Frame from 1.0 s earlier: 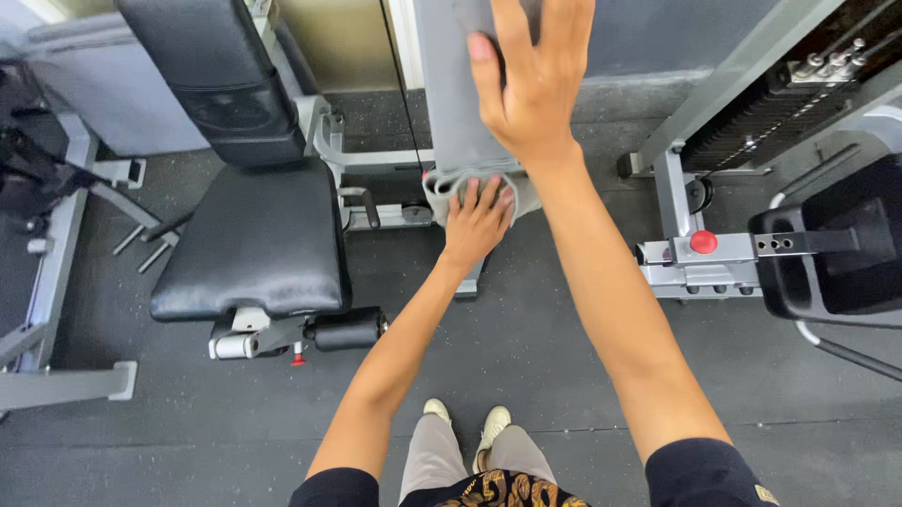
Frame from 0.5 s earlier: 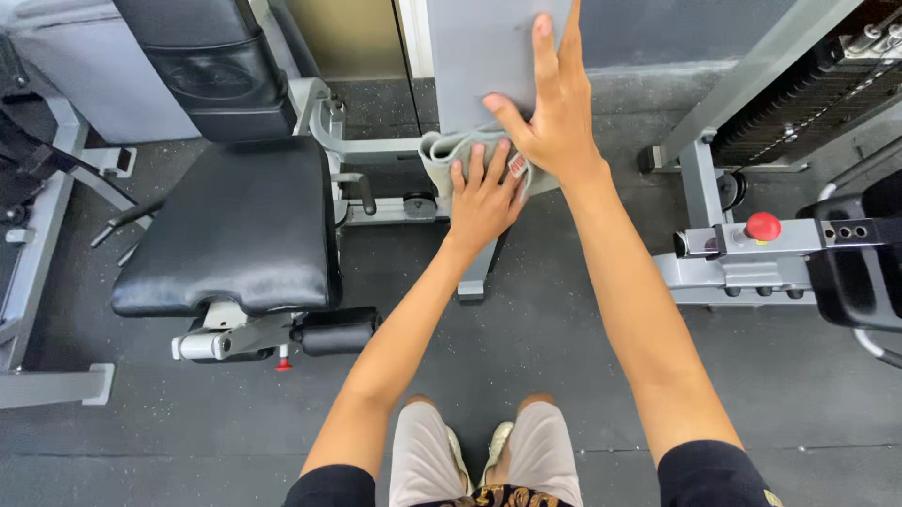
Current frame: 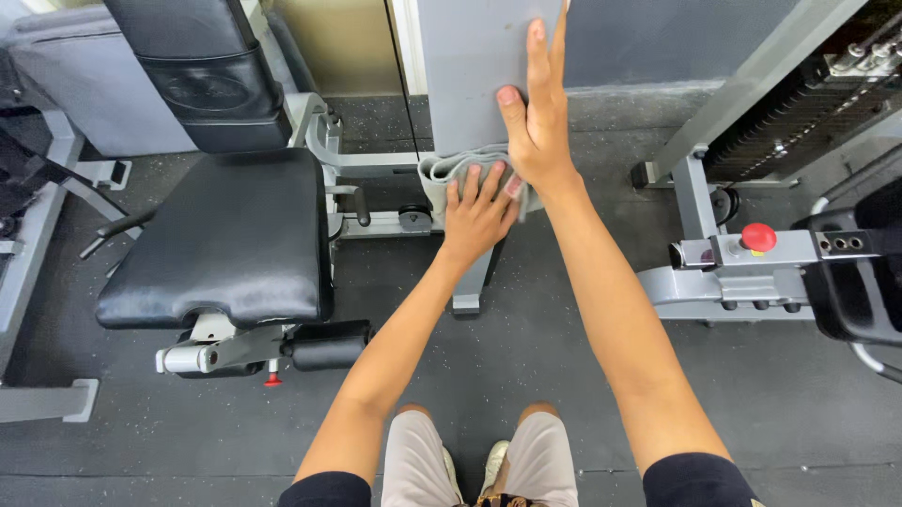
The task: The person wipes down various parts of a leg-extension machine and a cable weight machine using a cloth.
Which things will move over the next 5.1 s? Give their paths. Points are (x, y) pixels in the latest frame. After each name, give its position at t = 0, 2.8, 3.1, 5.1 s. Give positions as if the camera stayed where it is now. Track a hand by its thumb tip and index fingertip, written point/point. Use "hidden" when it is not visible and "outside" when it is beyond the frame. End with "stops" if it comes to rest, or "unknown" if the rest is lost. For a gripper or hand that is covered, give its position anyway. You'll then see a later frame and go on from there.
gray-green cleaning cloth: (474, 180) (475, 241) (473, 255) (463, 270)
left hand: (516, 197)/(516, 176) (496, 258)/(492, 241) (492, 269)/(492, 255) (486, 275)/(470, 264)

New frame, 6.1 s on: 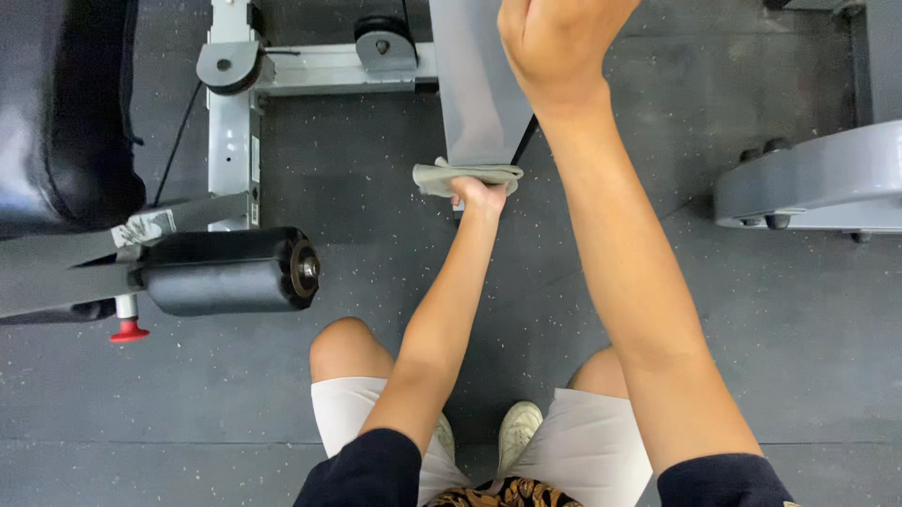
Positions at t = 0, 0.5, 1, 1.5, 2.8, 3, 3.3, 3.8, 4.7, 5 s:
gray-green cleaning cloth: (465, 176) (461, 184) (457, 177) (459, 177) (466, 173) (468, 169) (468, 177) (463, 175) (455, 135) (452, 133)
left hand: (435, 155)/(459, 145) (437, 158)/(466, 141) (376, 178)/(411, 158) (345, 195)/(383, 173) (441, 145)/(476, 129) (439, 141)/(470, 130) (439, 149)/(461, 139) (433, 149)/(457, 140) (411, 129)/(454, 159) (367, 50)/(376, 60)
right hand: (478, 11)/outside (473, 153)/(443, 138) (481, 155)/(442, 139) (480, 151)/(440, 131) (503, 134)/(463, 134) (514, 182)/(541, 151) (496, 250)/(513, 231) (494, 203)/(495, 194) (482, 134)/(500, 140) (499, 123)/(504, 120)

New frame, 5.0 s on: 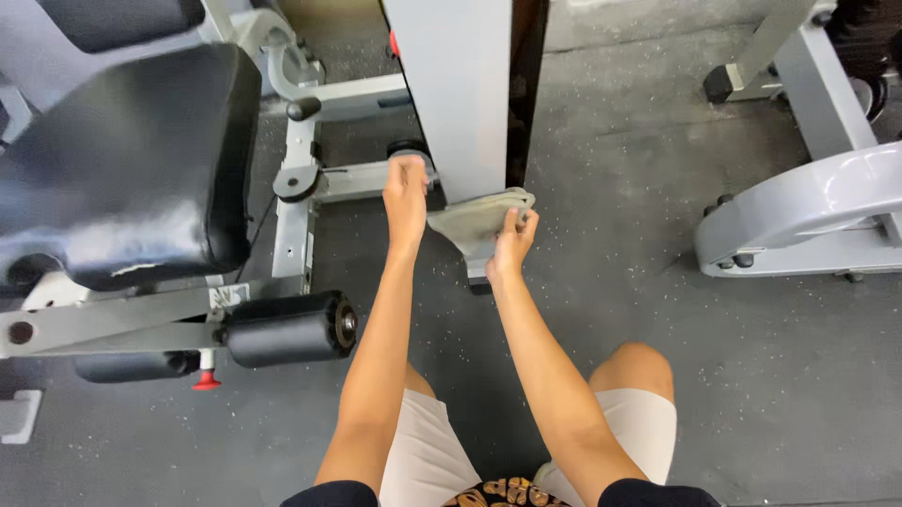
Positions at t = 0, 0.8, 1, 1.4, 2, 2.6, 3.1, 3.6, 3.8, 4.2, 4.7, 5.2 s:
gray-green cleaning cloth: (481, 218) (504, 107) outside (534, 21) outside (567, 66) (550, 87) (558, 69) outside outside (534, 13) (536, 84)
left hand: (421, 166)/(426, 172) (437, 125)/(392, 98) (451, 75)/(371, 38) outside outside outside outside outside outside outside outside outside
right hand: (516, 209)/(520, 207) (503, 126)/(515, 95) (506, 41)/outside (533, 48)/outside (533, 16)/outside (561, 82)/(566, 39) (537, 99)/(549, 60) (546, 81)/(561, 35) (527, 15)/outside (520, 1)/outside (526, 51)/outside (529, 110)/(547, 72)

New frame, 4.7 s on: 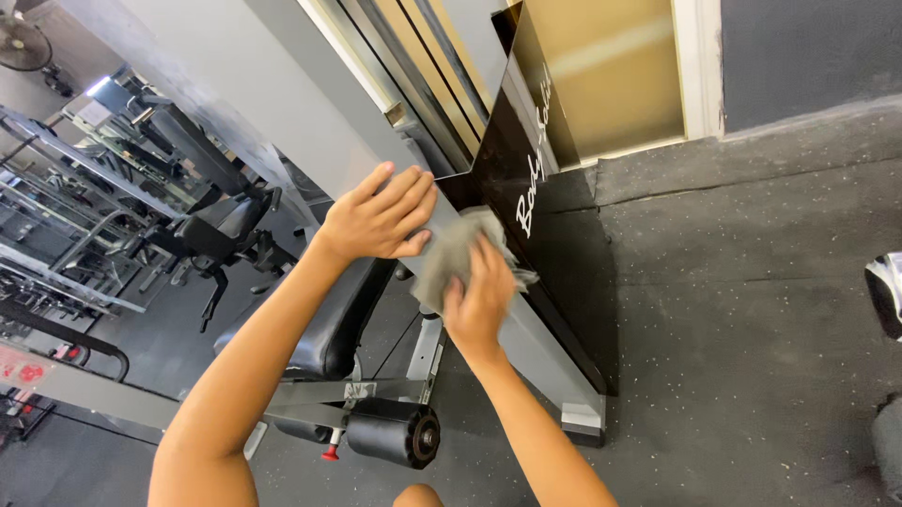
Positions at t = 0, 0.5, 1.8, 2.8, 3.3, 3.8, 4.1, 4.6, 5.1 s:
gray-green cleaning cloth: (465, 258) (493, 290) (517, 318) (532, 333) (542, 353) (562, 378) (562, 379) (578, 394) (584, 401)
left hand: (425, 237)/(438, 190) (453, 261)/(461, 235) (507, 299)/(501, 285) (529, 319)/(524, 304) (537, 321)/(526, 309) (552, 348)/(551, 334) (553, 361)/(555, 347) (559, 374)/(568, 354) (561, 385)/(566, 363)
right hand: (462, 279)/(475, 246) (488, 307)/(500, 282) (513, 336)/(524, 309) (529, 353)/(539, 325) (536, 370)/(553, 345) (551, 388)/(571, 365) (552, 389)/(571, 364) (565, 409)/(588, 381) (570, 418)/(591, 387)

